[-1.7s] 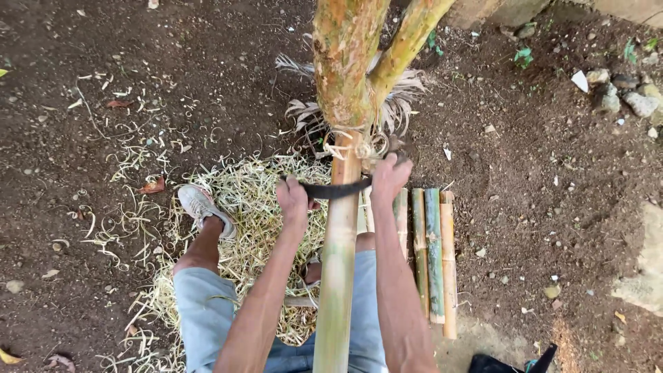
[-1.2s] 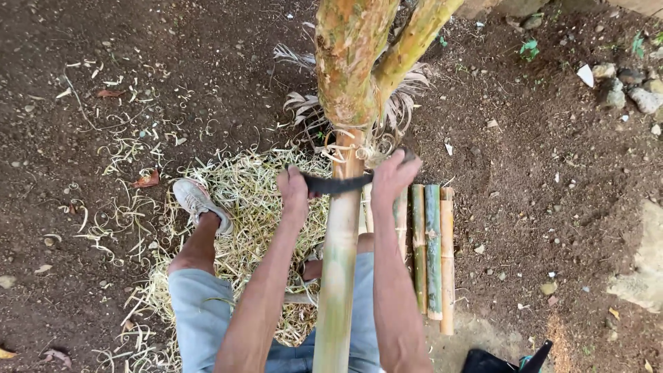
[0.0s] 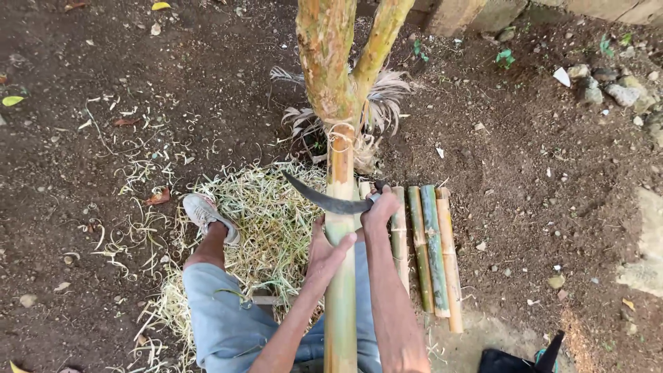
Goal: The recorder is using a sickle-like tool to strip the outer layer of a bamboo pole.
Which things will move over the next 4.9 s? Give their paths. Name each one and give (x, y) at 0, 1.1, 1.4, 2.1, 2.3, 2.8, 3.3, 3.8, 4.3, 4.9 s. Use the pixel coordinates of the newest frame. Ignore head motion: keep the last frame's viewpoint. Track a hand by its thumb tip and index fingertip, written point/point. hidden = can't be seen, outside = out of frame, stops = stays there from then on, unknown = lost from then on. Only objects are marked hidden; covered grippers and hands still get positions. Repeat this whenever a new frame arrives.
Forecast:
curved sickle: (340, 206) (346, 166) (345, 150) (340, 165) (342, 143) (342, 209) (344, 155) (342, 213) (346, 155) (347, 210)
long pale green bamboo pole: (341, 249) (348, 221) stops
left hand: (354, 237)/(326, 215) (307, 138)/(313, 148) (309, 119)/(308, 129) (299, 138)/(305, 143) (304, 114)/(304, 126) (300, 181)/(306, 189) (304, 128)/(310, 136) (294, 191)/(302, 200) (303, 129)/(309, 138) (298, 190)/(307, 199)
right hand: (386, 185)/(383, 184) (383, 147)/(382, 147) (380, 144)/(378, 148) (384, 144)/(386, 142) (380, 134)/(378, 139) (387, 184)/(386, 183) (390, 134)/(390, 134) (389, 181)/(392, 178) (393, 136)/(396, 135) (397, 181)/(401, 176)

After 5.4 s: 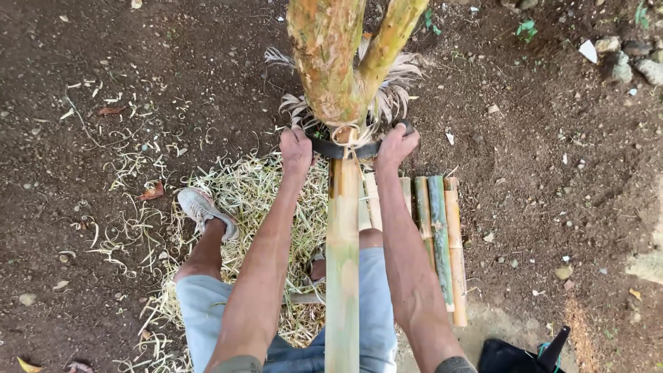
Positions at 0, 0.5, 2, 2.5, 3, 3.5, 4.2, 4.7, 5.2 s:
curved sickle: (346, 151) (346, 219) (345, 180) (350, 164) (352, 142) (372, 199) (385, 196) (430, 238) (432, 256)
bunch of curly bamboo shavings: (348, 137) (348, 137) (348, 137) (348, 137) (348, 137) (348, 137) (348, 137) (370, 132) (409, 128)
left hand: (298, 127)/(305, 139) (293, 197)/(304, 206) (292, 157)/(301, 164) (294, 132)/(300, 140) (294, 118)/(297, 119) (293, 157)/(296, 162) (343, 171)/(342, 163) (358, 159)/(363, 132) (400, 111)/(406, 115)
right hand: (401, 125)/(401, 124) (405, 183)/(411, 176) (407, 143)/(414, 138) (408, 129)/(414, 121) (423, 92)/(425, 81) (432, 148)/(431, 142) (440, 177)/(439, 175) (488, 238)/(488, 235) (490, 256)/(488, 257)

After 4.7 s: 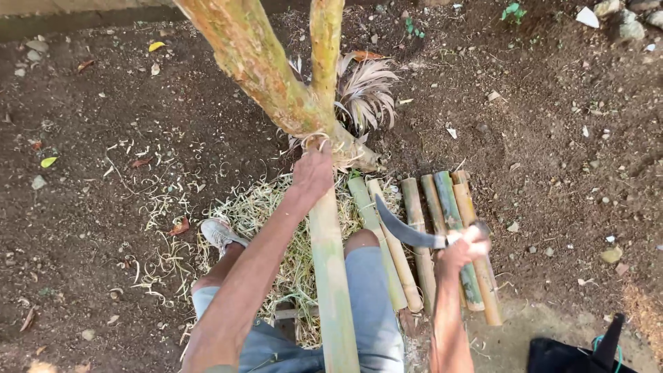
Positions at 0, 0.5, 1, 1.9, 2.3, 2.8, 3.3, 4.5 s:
curved sickle: (414, 237) (423, 256) (349, 253) (322, 270) (318, 219) (314, 204) (312, 213) (335, 230)
long pale green bamboo pole: (328, 257) (328, 257) (328, 257) (328, 257) (328, 257) (328, 257) (328, 257) (319, 282)
bunch of curly bamboo shavings: (319, 143) (328, 132) hidden hidden hidden hidden hidden hidden
left hand: (321, 171)/(322, 145) (331, 118)/(339, 120) (280, 294)/(270, 269) (269, 261)/(276, 259) (254, 198)/(267, 209) (253, 188)/(267, 195) (254, 199)/(266, 203) (315, 280)/(296, 253)
right hand: (472, 228)/(473, 225) (481, 247)/(481, 249) (422, 228)/(415, 222) (391, 235)/(381, 228) (374, 179)/(367, 181) (367, 157)/(364, 159) (365, 161)/(362, 163) (381, 208)/(377, 206)

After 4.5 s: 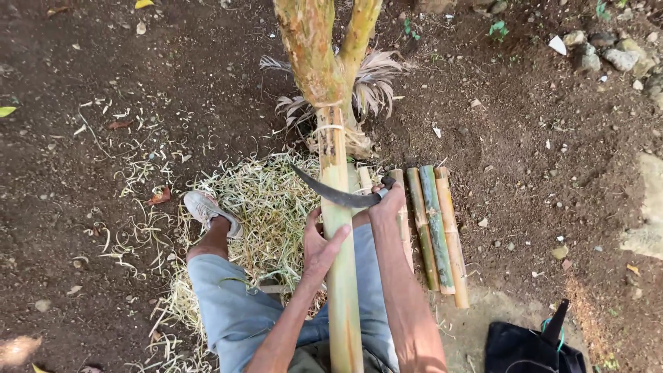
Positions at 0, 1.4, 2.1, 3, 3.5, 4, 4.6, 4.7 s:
curved sickle: (347, 200) (331, 160) (332, 160) (338, 138) (335, 205) (336, 162) (336, 152) (337, 173)
long pale green bamboo pole: (339, 240) (335, 207) stops
left hand: (349, 228)/(325, 207) (289, 124)/(294, 132) (284, 137)/(291, 142) (292, 114)/(297, 122) (285, 183)/(292, 185) (288, 140)/(296, 145) (290, 131)/(297, 138) (290, 155)/(298, 159)
right hand: (392, 182)/(389, 180) (369, 139)/(365, 139) (374, 133)/(369, 131) (381, 117)/(376, 119) (384, 165)/(381, 164) (384, 129)/(379, 131) (384, 126)/(381, 130) (384, 140)/(383, 140)

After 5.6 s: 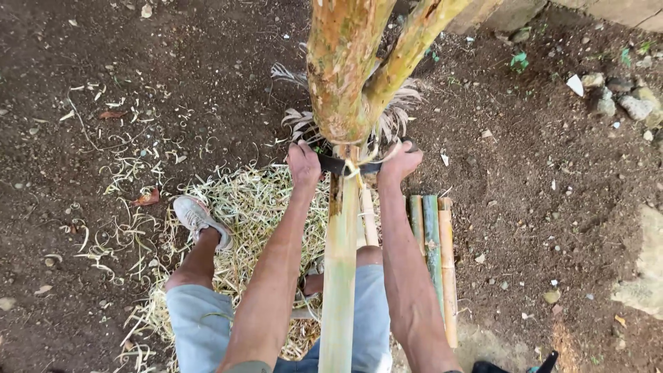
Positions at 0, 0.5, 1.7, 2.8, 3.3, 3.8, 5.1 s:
curved sickle: (350, 168) (348, 247) (351, 242) (351, 204) (350, 200) (351, 180) (350, 219)
left hand: (303, 138)/(309, 149) (297, 219)/(306, 226) (300, 220)/(309, 226) (302, 187)/(308, 193) (303, 184)/(312, 188) (299, 157)/(310, 164) (300, 192)/(310, 203)
right hand: (408, 140)/(403, 144) (409, 210)/(409, 208) (409, 205)/(411, 199) (410, 171)/(409, 169) (411, 158)/(413, 156) (407, 145)/(409, 146) (401, 191)/(397, 192)

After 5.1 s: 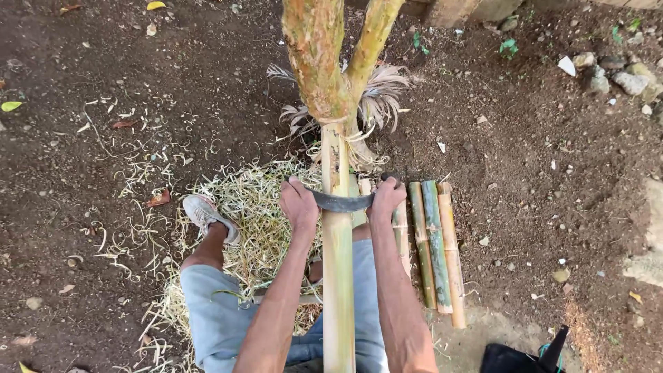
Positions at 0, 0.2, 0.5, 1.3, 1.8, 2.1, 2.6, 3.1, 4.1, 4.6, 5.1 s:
curved sickle: (343, 204) (343, 195) (345, 176) (343, 214) (343, 162) (345, 156) (348, 227) (343, 157) (345, 195) (344, 155) (351, 226)
left hand: (293, 177)/(303, 188) (294, 172)/(305, 183) (301, 153)/(311, 160) (294, 197)/(303, 206) (294, 143)/(304, 153) (296, 136)/(304, 150) (298, 209)/(308, 219) (295, 141)/(304, 151) (296, 186)/(308, 194) (293, 146)/(301, 156) (300, 211)/(311, 220)
right hand: (391, 176)/(388, 178) (391, 167)/(388, 169) (394, 148)/(388, 149) (394, 183)/(392, 181) (392, 130)/(389, 132) (396, 137)/(393, 141) (403, 188)/(401, 188) (393, 126)/(394, 127) (398, 147)/(401, 146) (388, 127)/(385, 129) (405, 185)/(404, 183)

